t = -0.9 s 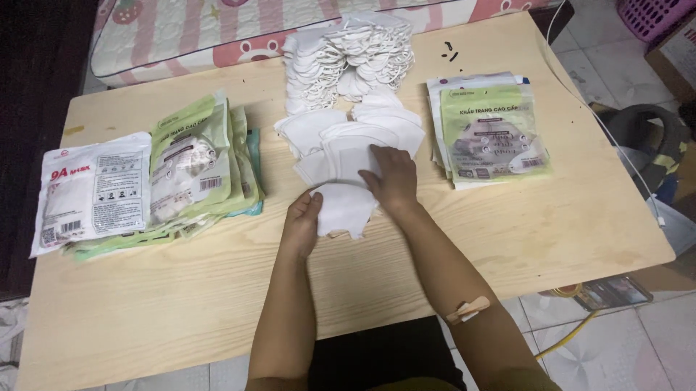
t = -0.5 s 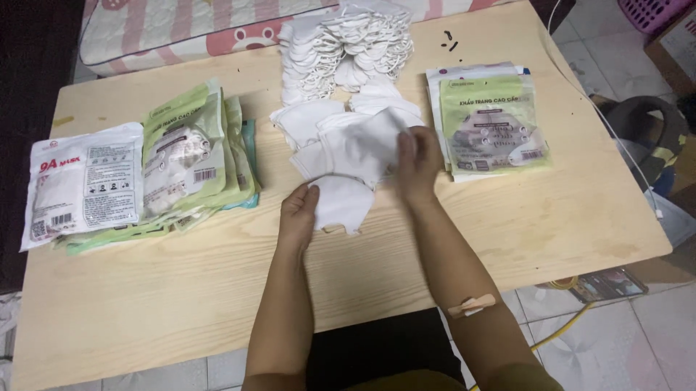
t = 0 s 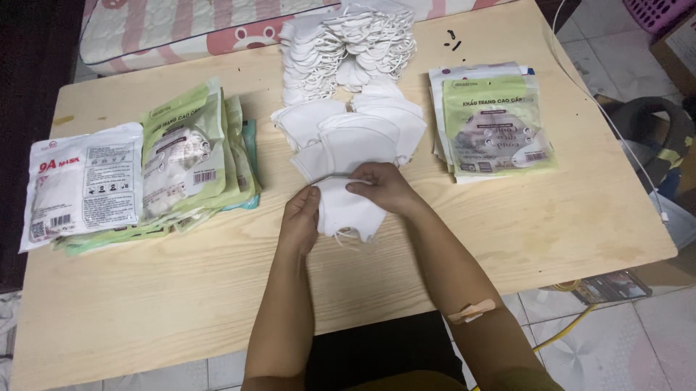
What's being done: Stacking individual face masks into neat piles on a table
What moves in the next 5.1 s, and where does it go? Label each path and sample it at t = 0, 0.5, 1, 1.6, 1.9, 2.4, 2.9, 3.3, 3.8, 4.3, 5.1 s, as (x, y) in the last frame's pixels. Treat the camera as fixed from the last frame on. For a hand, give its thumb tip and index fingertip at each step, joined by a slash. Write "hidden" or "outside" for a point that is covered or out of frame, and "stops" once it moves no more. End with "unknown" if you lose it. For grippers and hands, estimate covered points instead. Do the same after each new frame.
white folded face mask: (357, 150) (357, 150) (354, 161) (345, 196) (341, 204) (344, 205) (344, 203) (340, 202) hidden hidden hidden
white folded face mask: hidden hidden hidden (355, 145) (355, 145) (350, 149) (352, 151) (374, 140) (338, 197) (341, 198) hidden
white folded face mask: hidden hidden hidden hidden hidden hidden hidden hidden (353, 143) (352, 146) (333, 191)
left hand: (316, 188)/(328, 179) (319, 188)/(328, 181) (318, 190)/(326, 181) (305, 186)/(313, 178) (310, 182)/(318, 176) (312, 184)/(321, 177) (312, 182)/(319, 176) (306, 184)/(314, 180) (305, 181)/(313, 175) (309, 184)/(316, 175) (297, 182)/(304, 173)
right hand: (347, 188)/(347, 179) (347, 178)/(346, 173) (371, 158)/(375, 143) (360, 178)/(363, 170) (348, 189)/(351, 178) (369, 157)/(377, 128) (372, 157)/(380, 130) (400, 138)/(406, 133) (352, 183)/(354, 178) (372, 159)/(382, 136) (346, 182)/(353, 171)

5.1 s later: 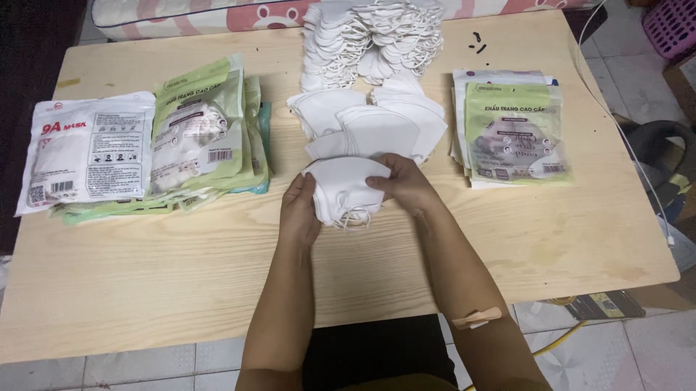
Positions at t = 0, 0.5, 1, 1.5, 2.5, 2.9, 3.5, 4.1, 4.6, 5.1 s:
white folded face mask: (376, 131) (376, 131) (378, 138) (408, 129) (354, 182) (360, 184) (358, 192) (357, 192) hidden hidden
white folded face mask: hidden hidden hidden hidden (376, 129) (376, 129) (373, 131) (376, 135) (360, 185) (360, 189)
left hand: (311, 172)/(318, 164) (320, 176)/(326, 168) (327, 176)/(332, 166) (325, 177)/(329, 167) (320, 173)/(327, 164) (319, 172)/(327, 163) (329, 175)/(335, 167) (328, 175)/(333, 166) (325, 172)/(333, 165) (330, 177)/(331, 165)
right hand: (363, 177)/(370, 167) (369, 164)/(376, 152) (392, 149)/(405, 130) (423, 135)/(432, 131) (374, 169)/(376, 163) (371, 180)/(374, 172) (389, 146)/(405, 121) (392, 150)/(400, 141) (373, 192)/(378, 173) (387, 148)/(394, 131)

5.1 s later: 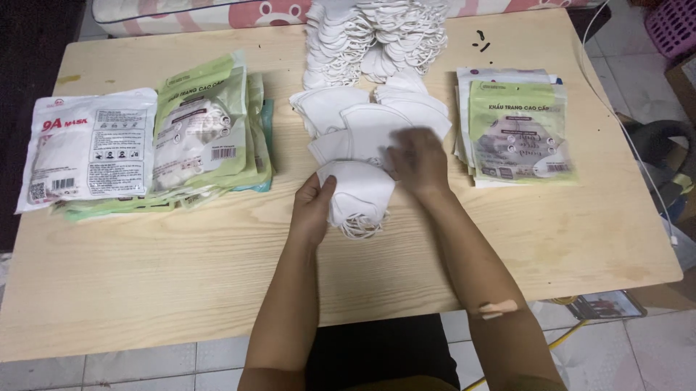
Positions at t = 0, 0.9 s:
white folded face mask: (372, 130) (366, 180)
right hand: (388, 148)/(396, 131) (380, 186)/(386, 168)

